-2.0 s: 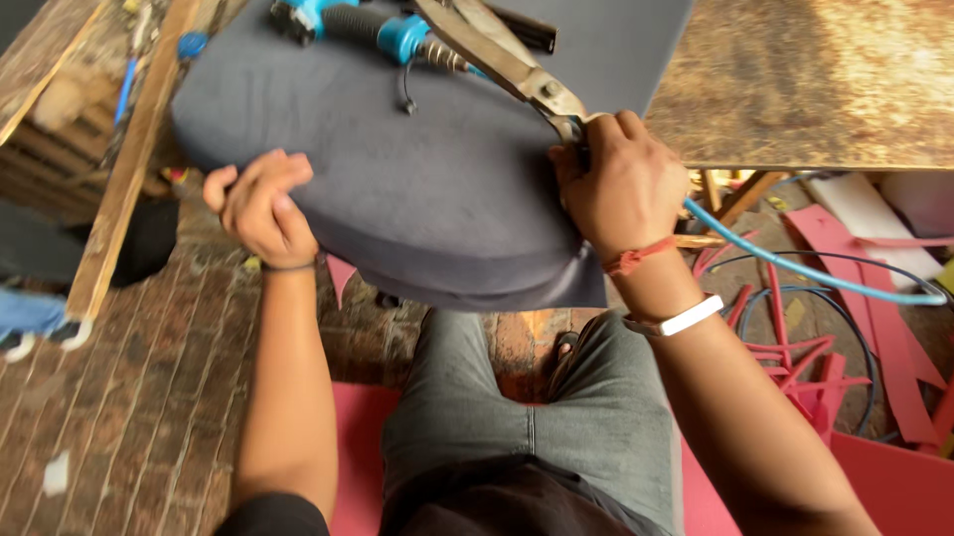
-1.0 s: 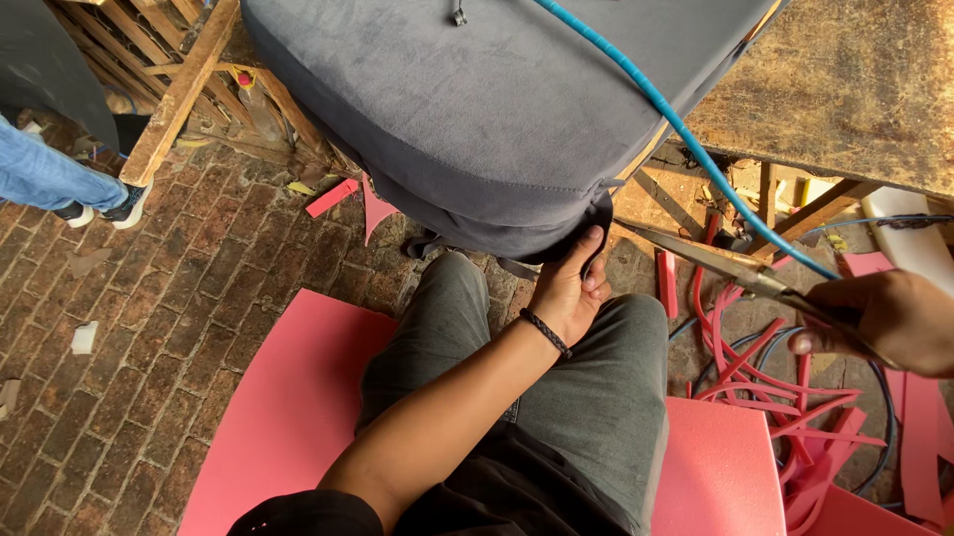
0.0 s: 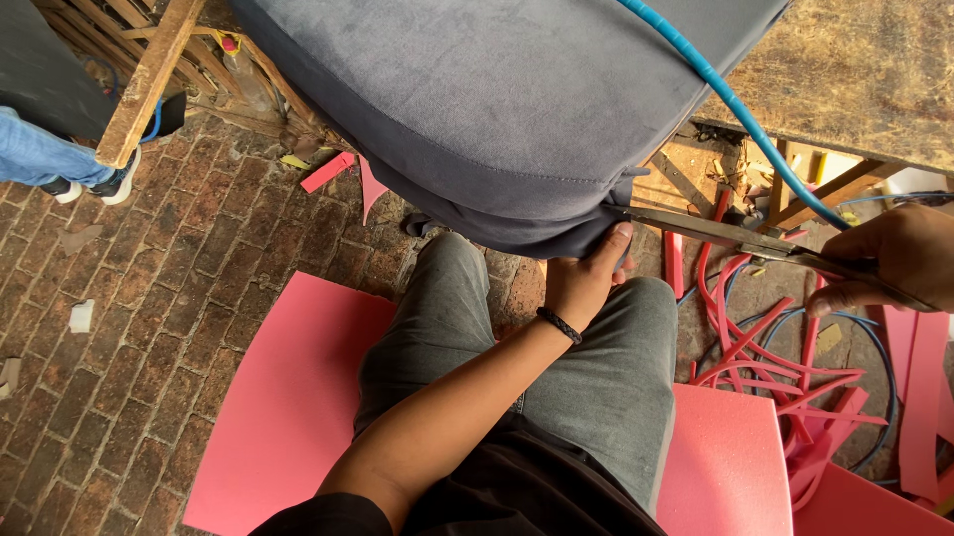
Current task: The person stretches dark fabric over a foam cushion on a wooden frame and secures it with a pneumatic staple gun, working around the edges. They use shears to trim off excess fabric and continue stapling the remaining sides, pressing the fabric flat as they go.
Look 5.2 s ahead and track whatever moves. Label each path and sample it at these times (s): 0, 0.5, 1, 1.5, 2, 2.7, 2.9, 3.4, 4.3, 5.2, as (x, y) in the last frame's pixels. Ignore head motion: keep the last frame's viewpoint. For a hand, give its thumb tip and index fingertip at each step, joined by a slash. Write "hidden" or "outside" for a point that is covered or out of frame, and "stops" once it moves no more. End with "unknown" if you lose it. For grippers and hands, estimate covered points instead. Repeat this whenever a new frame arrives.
large metal shears: (768, 247) (769, 247) (743, 230) (760, 231) (759, 229) (723, 221) (700, 225) (624, 254) (613, 283) (579, 276)
dark fabric strip: (563, 241) (560, 242) (557, 242) (552, 242) (553, 236) (542, 238) (536, 238) (541, 238) (504, 181) (534, 189)
left hand: (629, 225)/(631, 247) (625, 230)/(626, 252) (616, 243)/(614, 253) (611, 247)/(598, 256) (614, 244)/(599, 256) (605, 273)/(595, 279) (599, 283)/(587, 287) (594, 313)/(590, 312) (454, 195)/(453, 220) (432, 220)/(431, 211)
right hand: (822, 310)/(844, 290) (827, 310)/(844, 294) (809, 279)/(818, 260) (823, 281)/(835, 260) (816, 278)/(839, 259) (773, 274)/(801, 249) (758, 275)/(784, 251) (668, 306)/(704, 311) (647, 357)/(675, 364) (610, 353)/(645, 363)

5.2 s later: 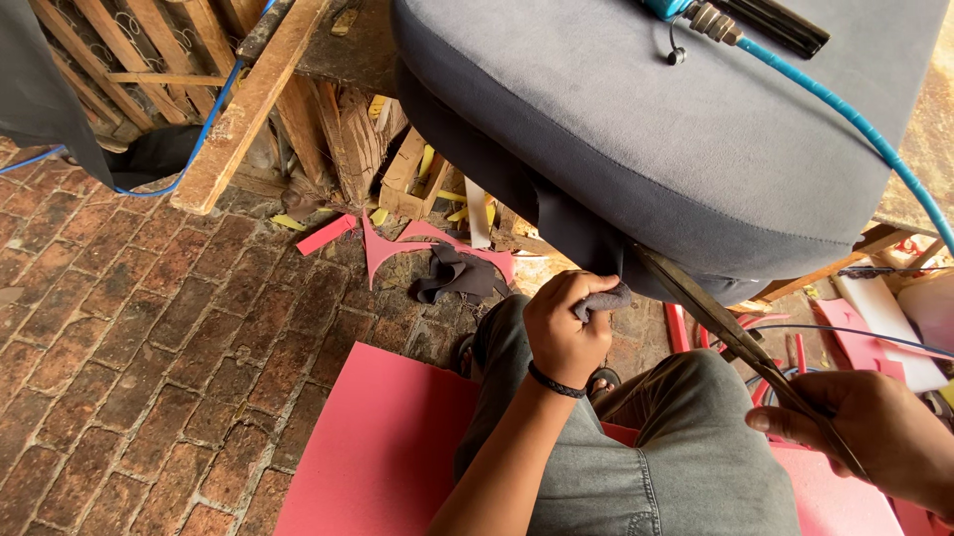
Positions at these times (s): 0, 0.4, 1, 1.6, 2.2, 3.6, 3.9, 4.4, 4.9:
large metal shears: (742, 347) (683, 304) (612, 266) (642, 253) (804, 6) (837, 18) stops
blue pneumatic staple gun: (701, 12) (701, 12) (701, 12) (701, 12) (701, 12) outside outside outside (629, 30)
dark fabric strip: (593, 261) (579, 260) (561, 270) (385, 256) (370, 283) stops
left hand: (599, 291)/(608, 282) (584, 306)/(590, 306) (572, 328)/(577, 328) (449, 290)/(382, 273) (709, 273)/(693, 189) (730, 146)/(730, 150) outside outside outside
right hand: (760, 425)/(792, 433) (689, 363)/(722, 381) (597, 302)/(650, 341) (658, 330)/(691, 330) (802, 38)/(809, 55) outside outside outside (623, 49)/(621, 67)

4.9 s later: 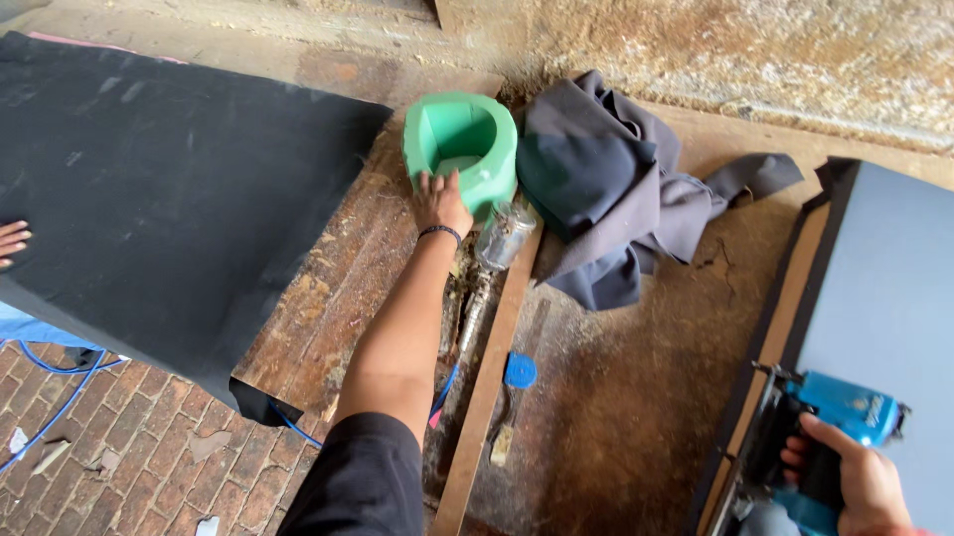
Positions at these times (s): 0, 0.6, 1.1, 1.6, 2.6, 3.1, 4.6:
blue pneumatic staple gun: (823, 439) (820, 442) (820, 458) (822, 460) (798, 451) outside outside
green foam container: (461, 149) (541, 233) (654, 378) stops
strip of staples: hidden hidden hidden hidden (656, 533) outside outside
left hand: (463, 206)/(456, 166) (536, 338)/(529, 320) (649, 394)/(654, 385) (646, 363)/(641, 351) (666, 533)/(653, 509) outside/(719, 534) outside
right hand: (810, 421)/(804, 428) (809, 422)/(801, 429) (800, 434)/(793, 441) (795, 433)/(788, 443) (785, 406)/(772, 420) (783, 511)/(763, 524) (785, 516)/(754, 521)

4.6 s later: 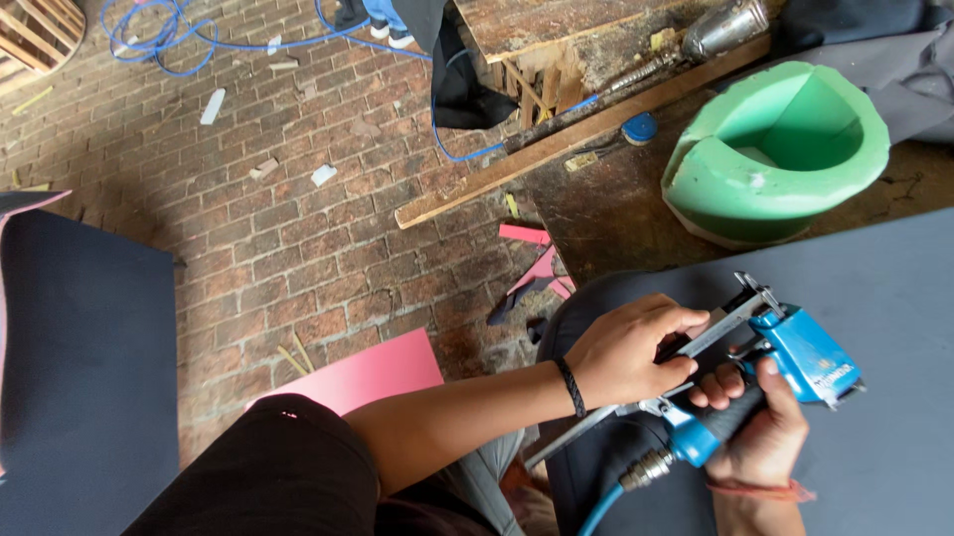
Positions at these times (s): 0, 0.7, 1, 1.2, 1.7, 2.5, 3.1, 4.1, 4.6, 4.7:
blue pneumatic staple gun: (753, 380) (753, 430) (665, 456) (562, 401) (529, 394) outside outside outside outside outside
gray upholstered cushion on wooden frame: (850, 402) (850, 402) (850, 402) (850, 402) (850, 402) (850, 402) outside (701, 508) outside outside
strip of staples: (701, 333) (693, 362) hidden hidden hidden hidden hidden hidden hidden hidden
left hand: (687, 363)/(702, 317) (681, 378)/(710, 352) (583, 398)/(618, 361) (498, 372)/(521, 339) (357, 416)/(386, 377) (461, 508)/outside outside outside/(605, 524) outside outside
right hand: (770, 363)/(733, 358) (765, 407)/(746, 407) (670, 439)/(652, 432) (573, 395)/(555, 390) (563, 389)/(546, 391) outside outside outside outside outside

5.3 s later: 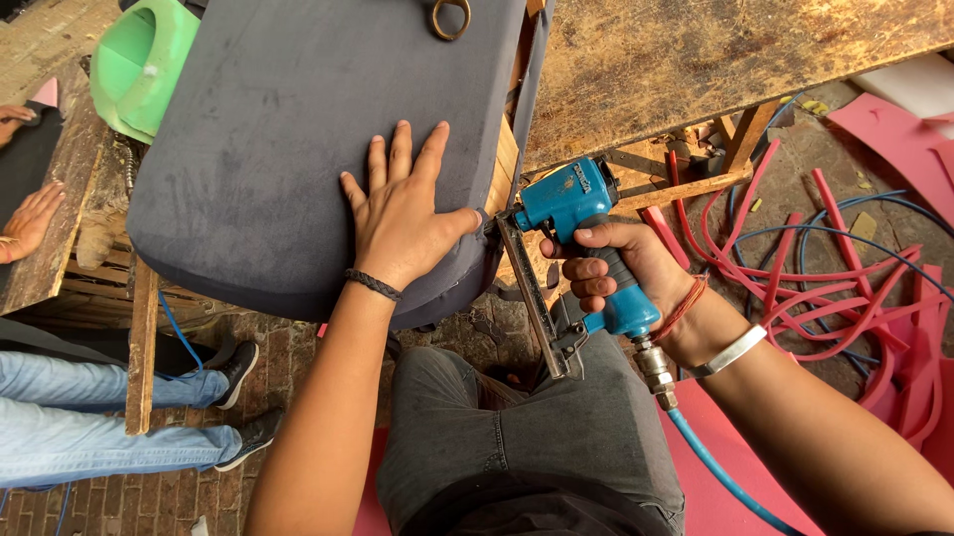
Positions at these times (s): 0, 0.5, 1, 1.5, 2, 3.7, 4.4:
large metal shears: (450, 10) (450, 10) (450, 10) (450, 10) (450, 10) outside (539, 241)
blue pneumatic staple gun: (578, 238) (585, 239) (582, 223) (583, 222) (615, 184) (327, 120) (327, 120)
left hand: (474, 222)/(440, 125) (438, 165)/(437, 133) (440, 162)/(445, 134) (432, 157)/(438, 131) (305, 154)/(316, 110) (490, 282)/(495, 272) (524, 290)/(528, 293)
right hand: (580, 231)/(542, 248) (598, 239)/(541, 253) (589, 228)/(545, 241) (593, 227)/(544, 242) (624, 202)/(561, 204) outside (553, 317)/(566, 327)

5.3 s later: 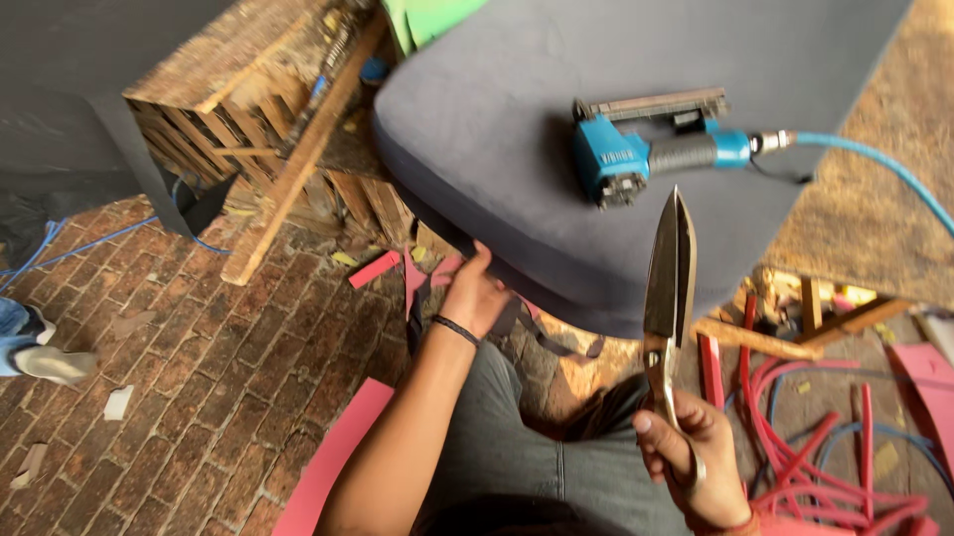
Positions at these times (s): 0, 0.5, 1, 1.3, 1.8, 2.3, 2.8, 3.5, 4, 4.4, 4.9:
large metal shears: (660, 345) (749, 335) (751, 200) (716, 169) outside stops
gray upholstered cushion on wooden frame: (634, 104) (733, 132) (779, 108) (779, 108) (858, 103) (902, 171) (924, 221) outside (947, 130) outside outside
left hand: (484, 237)/(506, 235) (728, 373)/(753, 380) (545, 319)/(559, 316) (535, 226)/(528, 195) (583, 215)/(565, 183) (817, 424)/(835, 381) (698, 409)/(711, 398) (701, 343)/(708, 324) (836, 200)/(836, 147) (710, 84)/(670, 35) (648, 78)/(582, 95)
right hand: (642, 422)/(649, 433) (725, 405)/(729, 408) (756, 256)/(756, 258) (740, 250)/(754, 228) (820, 306)/(813, 276) outside outside outside outside outside outside

